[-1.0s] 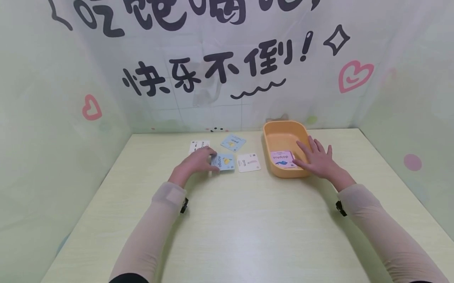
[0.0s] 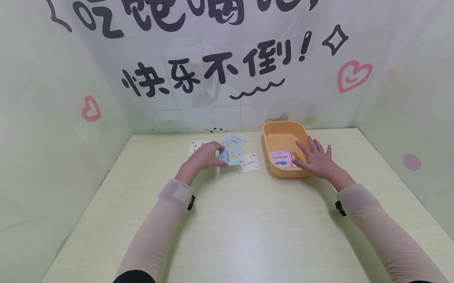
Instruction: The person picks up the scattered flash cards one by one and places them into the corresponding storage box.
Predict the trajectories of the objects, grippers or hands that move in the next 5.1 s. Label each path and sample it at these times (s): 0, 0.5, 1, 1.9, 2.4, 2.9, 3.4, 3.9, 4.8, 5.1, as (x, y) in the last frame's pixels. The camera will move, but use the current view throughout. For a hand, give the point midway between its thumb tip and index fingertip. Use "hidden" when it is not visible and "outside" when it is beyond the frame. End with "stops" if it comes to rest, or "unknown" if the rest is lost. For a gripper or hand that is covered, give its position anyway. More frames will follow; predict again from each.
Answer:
blue mango flash card: (232, 157) (237, 155) (243, 152) (261, 148) (270, 149) (276, 151) (278, 151) (280, 152) (280, 151) (279, 156)
left hand: (220, 156) (226, 155) (232, 152) (249, 148) (258, 149) (265, 150) (267, 151) stops

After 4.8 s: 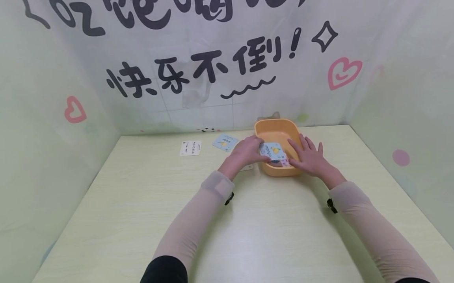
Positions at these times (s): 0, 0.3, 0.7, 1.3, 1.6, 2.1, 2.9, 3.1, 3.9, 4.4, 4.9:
white flash card with black text: (191, 148) (191, 148) (191, 148) (191, 148) (191, 148) (191, 148) (191, 150) (191, 151) (189, 157) (190, 155) (192, 153)
left hand: (261, 151) (261, 150) (257, 147) (241, 147) (228, 146) (204, 145) (182, 153) (181, 155) (180, 158) (179, 153) (180, 147)

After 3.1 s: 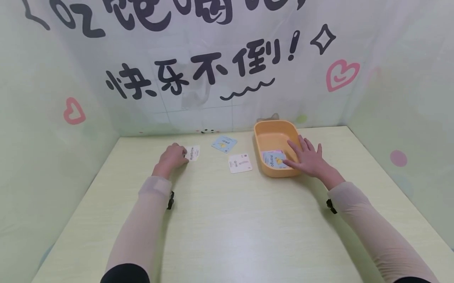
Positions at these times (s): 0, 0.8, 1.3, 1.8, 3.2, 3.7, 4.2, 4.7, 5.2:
white flash card with black text: (191, 153) (188, 158) (190, 156) (192, 154) (229, 137) (254, 135) (268, 146) (274, 160) (274, 160)
left hand: (181, 157) (179, 159) (178, 154) (179, 149) (214, 131) (240, 129) (256, 138) (250, 144) (237, 148)

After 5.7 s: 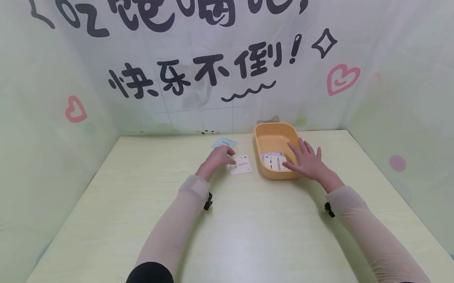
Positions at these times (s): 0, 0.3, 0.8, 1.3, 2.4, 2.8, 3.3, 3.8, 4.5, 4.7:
white flash card with pink text: (240, 164) (240, 163) (239, 159) (240, 158) (238, 162) (237, 160) (240, 151) (246, 146) (263, 149) (266, 152)
left hand: (229, 159) (227, 162) (226, 165) (229, 164) (225, 158) (222, 156) (225, 147) (230, 141) (247, 142) (252, 144)

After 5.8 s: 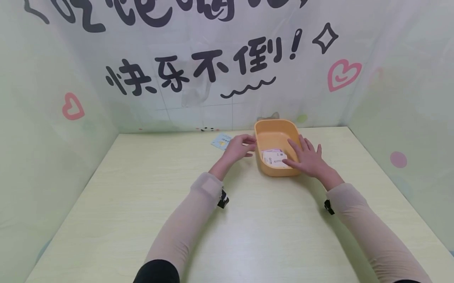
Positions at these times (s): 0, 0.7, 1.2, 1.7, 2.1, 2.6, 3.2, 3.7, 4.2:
blue lemon flash card: (222, 142) (222, 142) (222, 142) (222, 142) (227, 142) (227, 146) (228, 147) (228, 149) (230, 146)
left hand: (249, 144) (234, 138) (222, 134) (217, 137) (218, 144) (216, 147) (215, 147) (213, 145) (215, 140)

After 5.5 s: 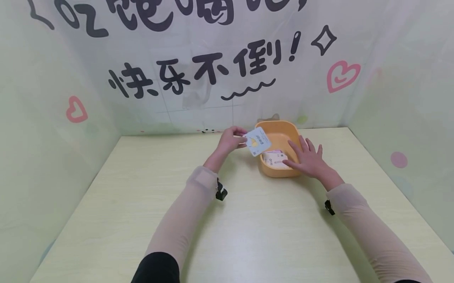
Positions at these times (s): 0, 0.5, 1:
blue lemon flash card: (257, 141) (264, 145) (265, 150)
left hand: (240, 136) (248, 139) (250, 142)

